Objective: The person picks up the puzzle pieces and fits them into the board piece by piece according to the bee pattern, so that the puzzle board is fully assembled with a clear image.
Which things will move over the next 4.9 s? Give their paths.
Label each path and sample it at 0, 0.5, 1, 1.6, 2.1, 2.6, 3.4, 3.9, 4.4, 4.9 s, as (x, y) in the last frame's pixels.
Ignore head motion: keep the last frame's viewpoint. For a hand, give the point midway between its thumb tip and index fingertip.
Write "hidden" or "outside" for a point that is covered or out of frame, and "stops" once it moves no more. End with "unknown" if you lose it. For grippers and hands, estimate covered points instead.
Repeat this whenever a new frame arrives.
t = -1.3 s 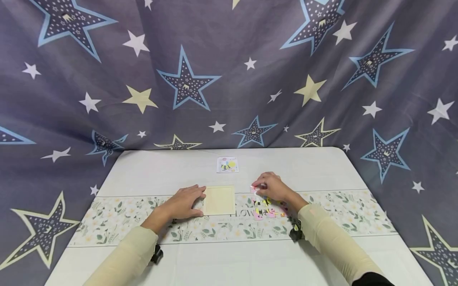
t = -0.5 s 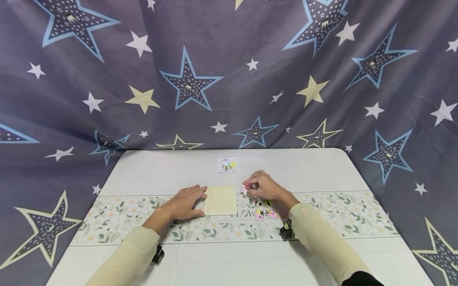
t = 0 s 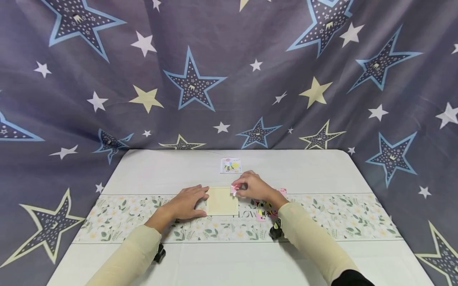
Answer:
pink and red corner puzzle piece: (234, 190) (222, 191) (215, 193) stops
right hand: (230, 189) (218, 190) (211, 192) (209, 191) (211, 189) (227, 183) (254, 184) (263, 187) (264, 189) (261, 187)

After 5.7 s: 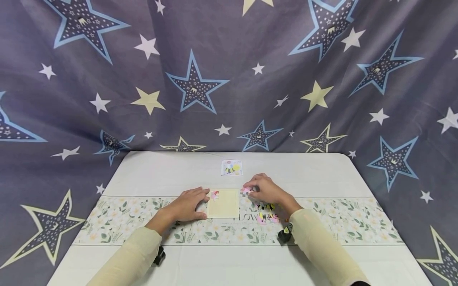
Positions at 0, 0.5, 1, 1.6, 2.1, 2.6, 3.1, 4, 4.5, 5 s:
pink and pale blue edge puzzle piece: (246, 191) (232, 193) (223, 195) stops
right hand: (241, 190) (228, 193) (219, 194) (218, 194) (218, 194) (226, 189) (244, 185) (271, 188) (278, 193) (277, 194)

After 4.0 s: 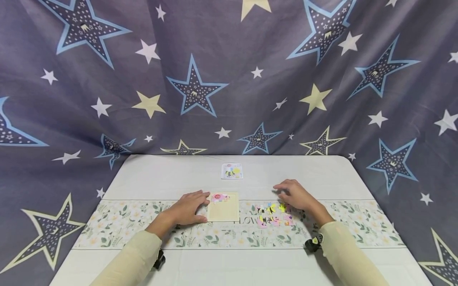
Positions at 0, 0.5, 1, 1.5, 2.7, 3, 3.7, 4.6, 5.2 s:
pink flower corner puzzle piece: (283, 197) (283, 198) (284, 197) (281, 196) (246, 195) (239, 196) (232, 197) stops
right hand: (271, 191) (277, 196) (277, 197) (275, 195) (240, 193) (233, 195) (226, 197) (226, 196) (235, 196)

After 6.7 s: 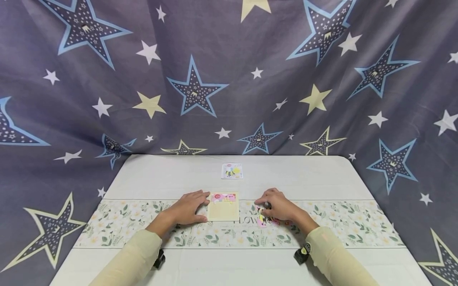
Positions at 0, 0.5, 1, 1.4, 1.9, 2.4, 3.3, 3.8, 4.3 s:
bee tail puzzle piece: (260, 208) (258, 207) (248, 205) (236, 204) (223, 205) (213, 206) stops
right hand: (253, 208) (252, 207) (242, 205) (230, 204) (218, 204) (209, 205) (209, 206) (211, 202) (226, 196)

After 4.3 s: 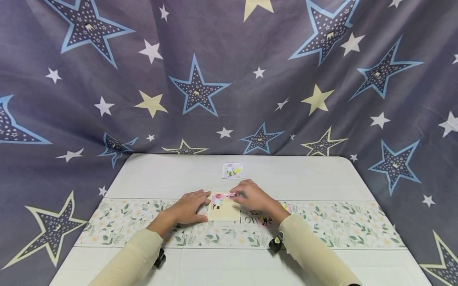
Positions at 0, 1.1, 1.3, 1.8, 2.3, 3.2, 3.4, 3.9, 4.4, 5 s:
striped bee body puzzle piece: hidden (272, 209) (272, 209) (273, 208) (271, 208) (258, 206) (253, 205) (239, 204) (228, 205) (224, 205)
right hand: (227, 195) (261, 197) (267, 201) (267, 205) (265, 204) (252, 203) (248, 202) (233, 202) (223, 203) (219, 204)

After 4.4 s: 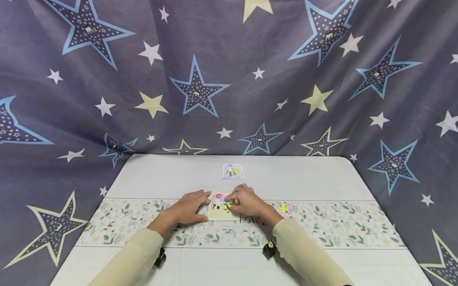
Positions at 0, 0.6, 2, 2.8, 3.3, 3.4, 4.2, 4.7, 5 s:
yellow bee head puzzle piece: (283, 208) (283, 208) (283, 208) (283, 208) (284, 208) (284, 208) (280, 206) (268, 204) (259, 203)
right hand: (223, 203) (219, 205) (242, 197) (275, 199) (280, 206) (280, 206) (275, 205) (264, 202) (255, 201)

